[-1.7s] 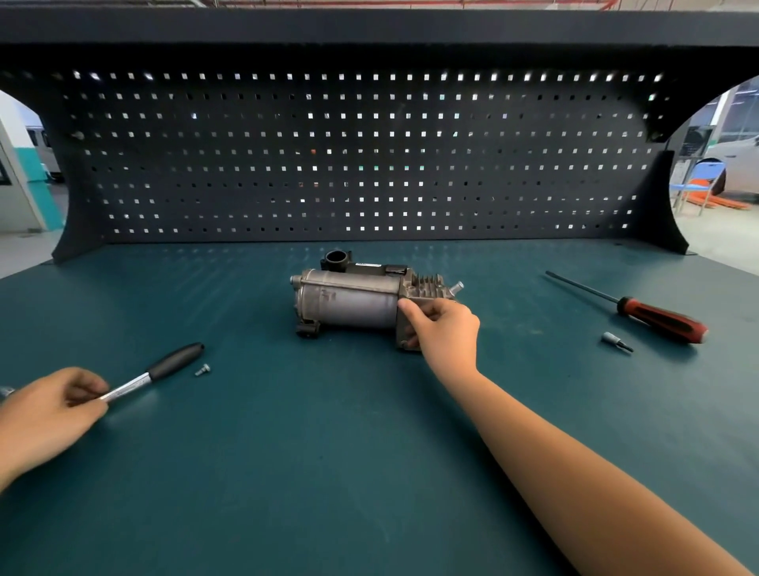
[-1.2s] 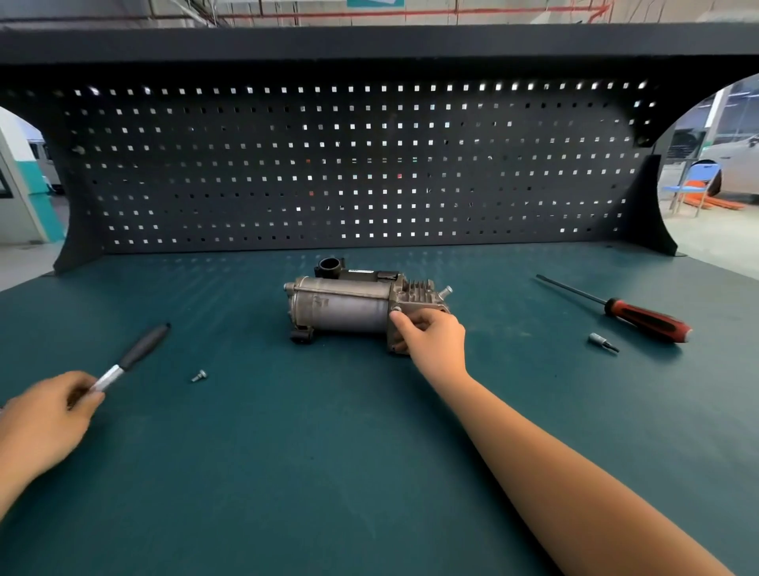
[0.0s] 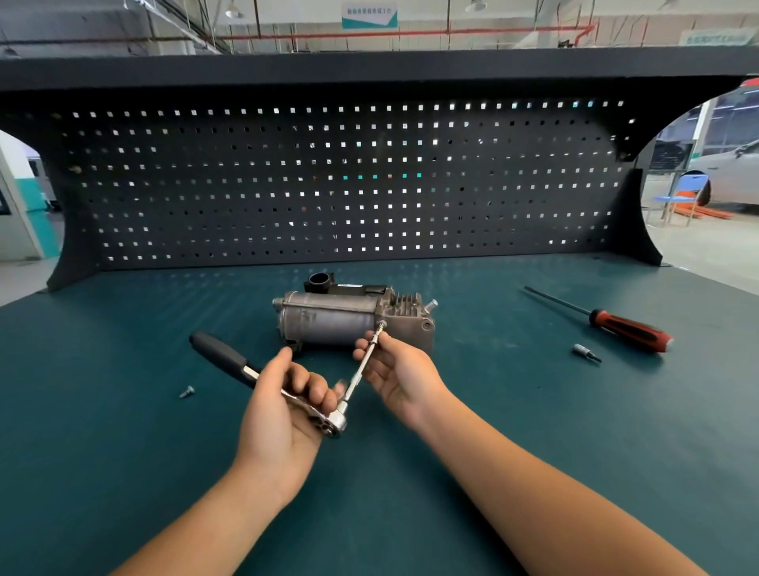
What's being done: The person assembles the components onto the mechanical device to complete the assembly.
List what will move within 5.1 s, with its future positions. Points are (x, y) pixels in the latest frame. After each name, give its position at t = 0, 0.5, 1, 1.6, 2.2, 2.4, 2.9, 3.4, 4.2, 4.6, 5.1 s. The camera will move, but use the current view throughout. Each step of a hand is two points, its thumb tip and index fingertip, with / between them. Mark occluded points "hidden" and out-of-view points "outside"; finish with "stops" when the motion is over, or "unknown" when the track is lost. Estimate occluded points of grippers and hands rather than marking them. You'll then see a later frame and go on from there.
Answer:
ratchet wrench with black handle and extension: (270, 385) (269, 366) (342, 347) (341, 368) (294, 402) (292, 380) (375, 411) (281, 372) (374, 413) (296, 363) (373, 423)
left hand: (291, 346)/(294, 395) (285, 325)/(297, 360) (366, 309)/(375, 355) (383, 376)/(385, 352) (370, 367)/(390, 375) (376, 373)/(390, 371) (365, 382)/(357, 384) (360, 348)/(387, 352) (359, 377)/(342, 377) (367, 343)/(384, 371) (353, 389)/(346, 373)
right hand: (374, 333)/(362, 337) (377, 329)/(365, 339) (368, 328)/(354, 344) (375, 322)/(374, 354) (373, 327)/(372, 344) (371, 323)/(364, 354) (368, 323)/(364, 363) (434, 302)/(426, 309) (366, 322)/(378, 347) (358, 327)/(356, 353) (347, 329)/(353, 361)

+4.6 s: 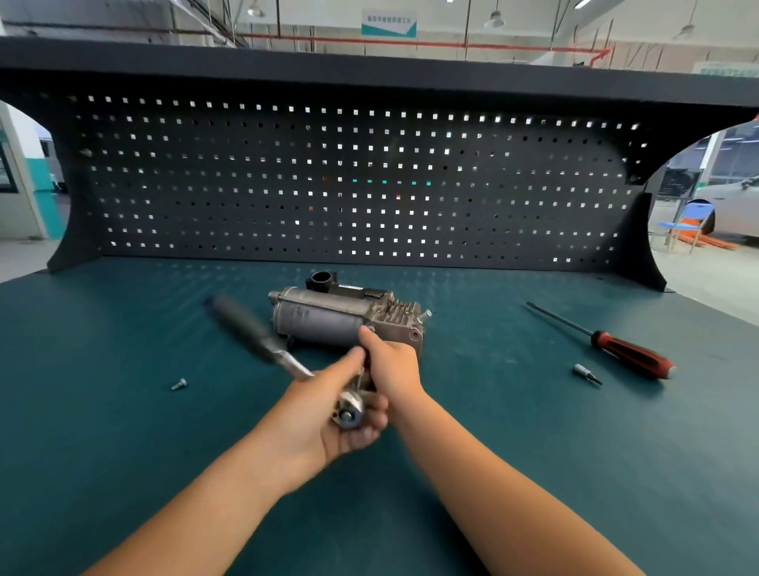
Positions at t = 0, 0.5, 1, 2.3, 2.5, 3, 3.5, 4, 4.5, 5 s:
ratchet wrench with black handle and extension: (293, 363) (366, 430) (253, 381) (359, 424) (331, 375) (350, 403) (282, 378) (383, 430) (260, 393) (356, 414)
left hand: (367, 349)/(382, 378) (348, 394)/(342, 377) (334, 356)/(351, 363) (351, 383)/(355, 332) (371, 369)/(380, 365) (348, 385)/(371, 374) (358, 362)/(377, 361) (371, 407)/(366, 382) (344, 367)/(367, 371) (344, 384)/(352, 377)
right hand: (358, 332)/(354, 357) (346, 332)/(350, 365) (353, 333)/(340, 352) stops

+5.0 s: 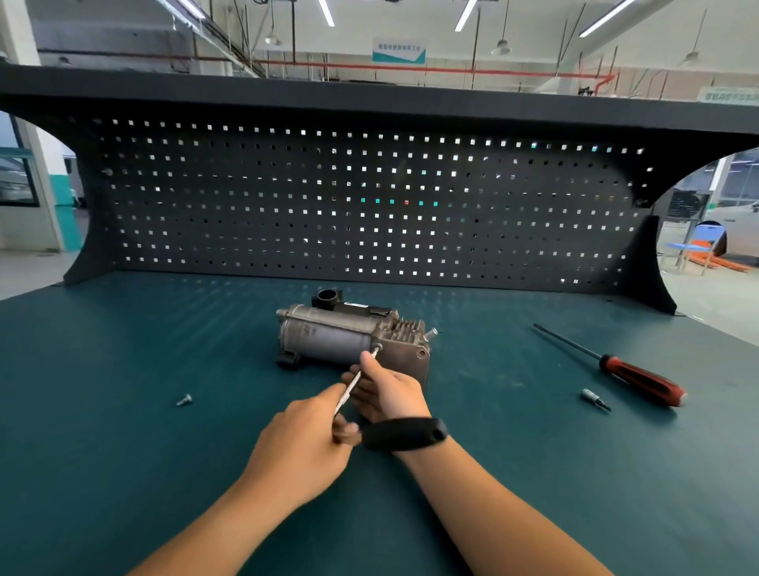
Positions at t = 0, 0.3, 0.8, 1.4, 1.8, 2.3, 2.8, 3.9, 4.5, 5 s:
ratchet wrench with black handle and extension: (358, 436) (253, 395) (368, 447) (303, 375) (342, 437) (279, 359) (369, 456) (361, 419) (341, 406) (274, 362)
left hand: (347, 405)/(355, 397) (334, 385)/(351, 386) (358, 416)/(361, 361) (327, 409)/(350, 408) (323, 401)/(332, 395) (347, 390)/(348, 396) (337, 415)/(349, 352) (373, 400)/(355, 347) (357, 408)/(359, 392) (341, 353)/(373, 375)
right hand: (354, 354)/(346, 372) (359, 352)/(346, 368) (358, 353)/(347, 372) (363, 354)/(353, 384) (413, 373)/(418, 349) (407, 363)/(419, 352) (360, 348)/(371, 392) (354, 351)/(358, 369) (360, 348)/(348, 370) (355, 349)/(347, 370)

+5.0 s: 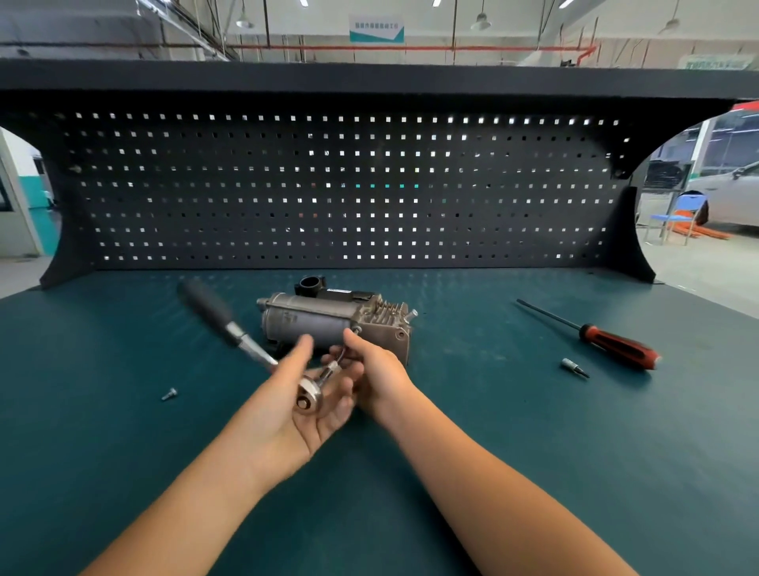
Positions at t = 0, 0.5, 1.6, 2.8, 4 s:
ratchet wrench with black handle and extension: (253, 349) (344, 391) (307, 362) (252, 354) outside
left hand: (319, 337)/(352, 356) (340, 384)/(326, 391) (325, 393)/(352, 391) (330, 386)/(346, 378) (80, 331)/(63, 316)
right hand: (337, 333)/(329, 354) (338, 330)/(337, 354) (345, 333)/(328, 355) (350, 334)/(331, 350) (176, 392)/(202, 388)

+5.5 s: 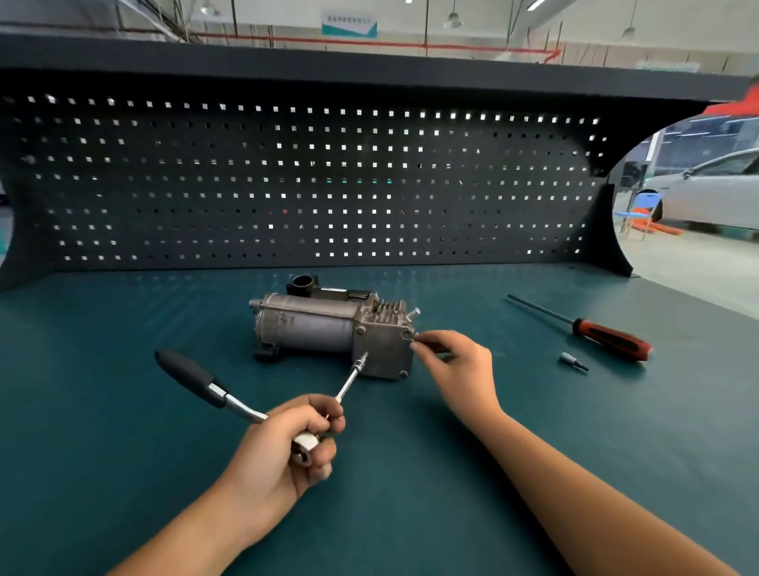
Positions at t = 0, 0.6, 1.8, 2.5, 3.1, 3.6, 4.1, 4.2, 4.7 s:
ratchet wrench with black handle and extension: (240, 406) (251, 406) (292, 409) (299, 395) (295, 389) (393, 362) (312, 409) (316, 387) (387, 400)
left hand: (325, 430)/(338, 421) (335, 437)/(353, 433) (364, 438)/(390, 437) (376, 423)/(403, 412) (377, 415)/(402, 401) (391, 379)/(418, 373) (389, 372)/(412, 374) (398, 377)/(414, 375) (366, 381)/(377, 388)
right hand: (415, 343)/(414, 338) (405, 338)/(405, 336) (409, 348)/(389, 352) (394, 346)/(379, 349) (398, 340)/(383, 343) (392, 330)/(394, 360) (396, 331)/(388, 352) (399, 330)/(387, 352) (421, 347)/(416, 314)

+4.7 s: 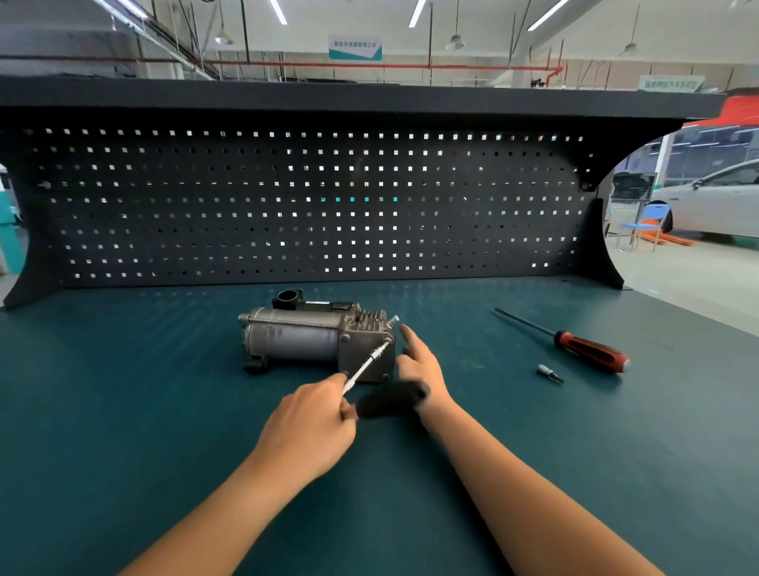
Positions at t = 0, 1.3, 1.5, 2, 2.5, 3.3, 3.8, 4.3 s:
ratchet wrench with black handle and extension: (355, 410) (386, 472) (373, 490) (263, 421) (389, 472) (380, 482) (255, 389) (363, 431)
small silver bolt: (388, 341) (368, 358) hidden hidden hidden hidden hidden hidden
left hand: (336, 391)/(345, 397) (348, 444)/(380, 423) (329, 444)/(351, 417) (354, 395)/(368, 386) (359, 428)/(388, 356) (349, 420)/(367, 351) (336, 410)/(351, 396) (372, 411)/(375, 392)
right hand: (398, 359)/(395, 327) (380, 367)/(367, 347) (366, 342)/(385, 373) (351, 361)/(347, 393) (352, 353)/(365, 393) (349, 354)/(353, 387) (357, 355)/(341, 375) (349, 360)/(351, 377)

